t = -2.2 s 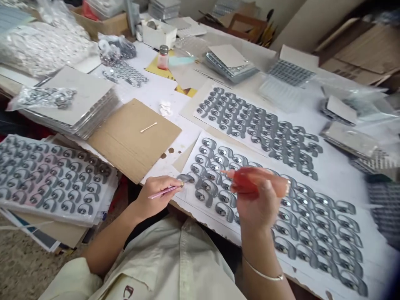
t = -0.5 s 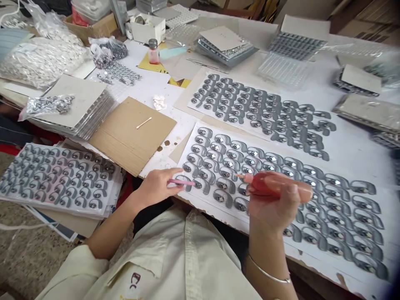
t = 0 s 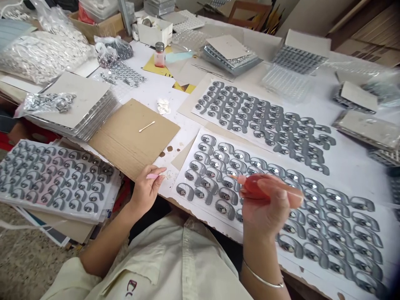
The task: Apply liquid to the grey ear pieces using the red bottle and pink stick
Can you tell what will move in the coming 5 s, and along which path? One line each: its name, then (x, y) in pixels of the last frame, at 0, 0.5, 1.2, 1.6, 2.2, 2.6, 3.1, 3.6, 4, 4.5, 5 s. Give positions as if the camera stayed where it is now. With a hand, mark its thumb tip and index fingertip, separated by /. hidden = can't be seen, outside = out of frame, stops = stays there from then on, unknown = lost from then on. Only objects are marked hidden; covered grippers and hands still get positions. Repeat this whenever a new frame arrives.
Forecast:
red squeeze bottle: (269, 189) (237, 189) (214, 186) (210, 186) (209, 187) (210, 187) (210, 189) (215, 195) (216, 193) (214, 191) (212, 193)
pink stick: (155, 176) (170, 197) (172, 203) (171, 205) (171, 205) (170, 204) (170, 204) (172, 199) (169, 192) stops
left hand: (163, 176)/(167, 169) (187, 188)/(189, 184) (186, 188)/(187, 189) (185, 186)/(186, 189) (184, 187)/(185, 189) (184, 186)/(185, 189) (185, 186)/(186, 188) (184, 185)/(186, 187) (185, 183)/(185, 184) stops
right hand: (273, 188)/(257, 188) (232, 189)/(234, 180) (204, 186)/(215, 180) (200, 185)/(209, 177) (199, 186)/(211, 176) (199, 185)/(210, 177) (199, 186)/(211, 177) (203, 192)/(217, 185) (205, 190)/(218, 183) (202, 188)/(216, 180) (201, 190)/(217, 183)

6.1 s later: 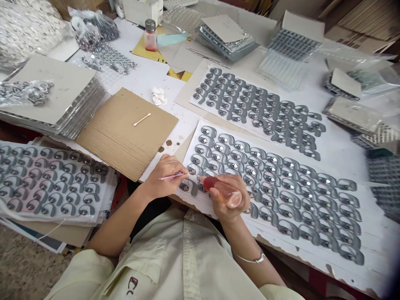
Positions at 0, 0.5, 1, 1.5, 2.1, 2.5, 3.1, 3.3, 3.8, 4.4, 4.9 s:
red squeeze bottle: (221, 191) (220, 191) (216, 191) (213, 191) (210, 193) (244, 190) (274, 194) (284, 200) (298, 204) (299, 176) (252, 184)
pink stick: (173, 176) (173, 174) (172, 172) (175, 165) (175, 165) (173, 168) (171, 176) (157, 174) (164, 189) (180, 195) (185, 195)
grey ear piece: (188, 187) (188, 187) (188, 187) (188, 187) (188, 187) (188, 187) (188, 187) (188, 187) (188, 187) (199, 207) (198, 204)
white sheet with rows of grey ear pieces: (266, 193) (266, 193) (266, 193) (266, 193) (266, 193) (266, 193) (266, 193) (266, 193) (266, 193) (280, 201) (273, 196)
left hand: (190, 175)/(186, 177) (189, 174)/(187, 175) (189, 173)/(186, 174) (189, 169)/(186, 172) (189, 169)/(187, 172) (188, 171)/(186, 173) (190, 178)/(186, 176) (181, 176)/(177, 174) (191, 192)/(186, 190) (197, 190)/(199, 189) (201, 184)/(203, 185)
right hand: (208, 186)/(232, 181) (206, 187)/(225, 179) (204, 187)/(220, 180) (201, 188)/(213, 179) (197, 190)/(208, 180) (250, 192)/(246, 185) (303, 193)/(276, 194) (321, 199)/(288, 196) (349, 209)/(300, 201) (318, 176)/(287, 165) (242, 181)/(247, 172)

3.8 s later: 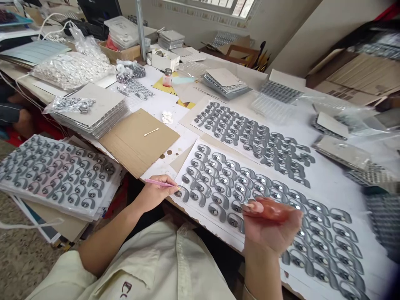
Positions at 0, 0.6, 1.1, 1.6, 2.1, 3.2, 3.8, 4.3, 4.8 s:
red squeeze bottle: (270, 212) (261, 180) (228, 185) (215, 179) (213, 180) (214, 181) (228, 191) (217, 195) (215, 196)
pink stick: (160, 183) (172, 190) (176, 193) (178, 200) (176, 199) (177, 198) (178, 189) stops
grey ear piece: (181, 193) (187, 206) stops
white sheet with rows of grey ear pieces: (261, 215) (262, 216) (252, 205) stops
left hand: (181, 188)/(178, 189) (187, 189)/(188, 187) (191, 186)/(192, 187) (188, 188)/(191, 190) (188, 187)/(191, 189) (188, 186)/(191, 189) (189, 183)/(190, 188) stops
right hand: (303, 213)/(274, 211) (270, 179)/(255, 173) (221, 181)/(226, 177) (206, 175)/(209, 175) (205, 175)/(209, 175) (205, 177)/(209, 176) (217, 187)/(227, 180) (208, 192)/(217, 186) (206, 191)/(215, 185)

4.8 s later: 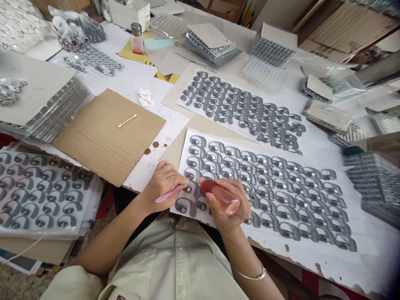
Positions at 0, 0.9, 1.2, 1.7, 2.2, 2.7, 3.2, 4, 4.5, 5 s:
red squeeze bottle: (219, 195) (217, 201) (215, 202) (212, 206) (212, 205) (212, 205) (210, 204) (230, 201) (314, 171) (276, 156)
pink stick: (170, 193) (169, 193) (169, 193) (169, 192) (168, 189) (168, 187) (168, 185) (168, 183) (168, 177) (174, 178)
left hand: (186, 183)/(186, 187) (186, 183)/(186, 187) (186, 183)/(187, 186) (187, 183)/(185, 187) (188, 182)/(186, 185) (187, 182)/(186, 184) (187, 182)/(185, 184) (187, 181)/(185, 183) (186, 177)/(185, 177) (192, 170)/(192, 170)
right hand: (206, 190)/(216, 183) (204, 194)/(218, 189) (202, 197)/(214, 190) (198, 200)/(209, 192) (199, 200)/(208, 193) (200, 200)/(211, 191) (197, 199)/(207, 191) (218, 200)/(230, 191) (344, 166)/(292, 171) (273, 151)/(265, 149)

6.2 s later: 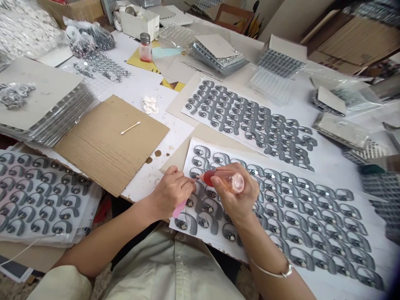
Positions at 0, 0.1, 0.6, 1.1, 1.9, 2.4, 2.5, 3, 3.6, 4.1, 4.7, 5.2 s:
red squeeze bottle: (223, 180) (223, 180) (223, 180) (224, 180) (232, 182) (229, 181) (228, 181) (229, 183) (229, 184) (230, 184) (228, 184) (225, 186)
pink stick: (181, 207) (181, 207) (181, 206) (180, 205) (179, 203) (178, 204) (178, 204) (179, 201) (178, 198) (179, 178) (179, 169) (179, 169)
left hand: (191, 187)/(191, 192) (191, 187)/(192, 192) (190, 188)/(192, 192) (190, 187)/(193, 190) (192, 185)/(194, 188) (193, 185)/(194, 189) (193, 185)/(194, 189) (193, 185)/(194, 189) (193, 185)/(194, 188) (194, 178)/(191, 180) (192, 175)/(191, 177) (193, 175)/(190, 177)
right hand: (211, 175)/(216, 175) (211, 175)/(215, 175) (212, 175)/(216, 175) (213, 174)/(217, 175) (218, 175)/(223, 178) (216, 173)/(221, 177) (216, 173)/(220, 177) (216, 174)/(221, 177) (216, 177)/(221, 179) (217, 176)/(222, 179) (216, 176)/(221, 178) (213, 179)/(217, 181)

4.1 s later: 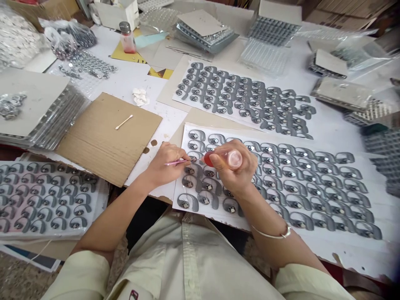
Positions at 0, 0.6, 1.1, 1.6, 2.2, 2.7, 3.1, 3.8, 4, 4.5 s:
red squeeze bottle: (222, 159) (221, 159) (218, 161) (217, 163) (217, 162) (216, 163) (215, 163) (227, 159) (271, 145) outside
pink stick: (176, 163) (176, 155) (175, 154) (174, 154) (175, 154) (175, 154) (175, 154) (173, 153) (171, 152) (167, 147)
left hand: (191, 160)/(188, 163) (189, 159)/(188, 160) (189, 159)/(187, 160) (189, 159)/(188, 160) (189, 159)/(187, 161) (189, 159)/(187, 161) (189, 159)/(187, 160) (188, 159)/(187, 160) (189, 159)/(186, 159) (188, 161)/(183, 155)
right hand: (210, 153)/(214, 155) (209, 154)/(213, 155) (206, 157)/(210, 158) (205, 159)/(209, 159) (205, 158)/(208, 158) (204, 159)/(208, 159) (204, 160)/(207, 159) (222, 155)/(220, 154) (295, 131)/(261, 145) unknown

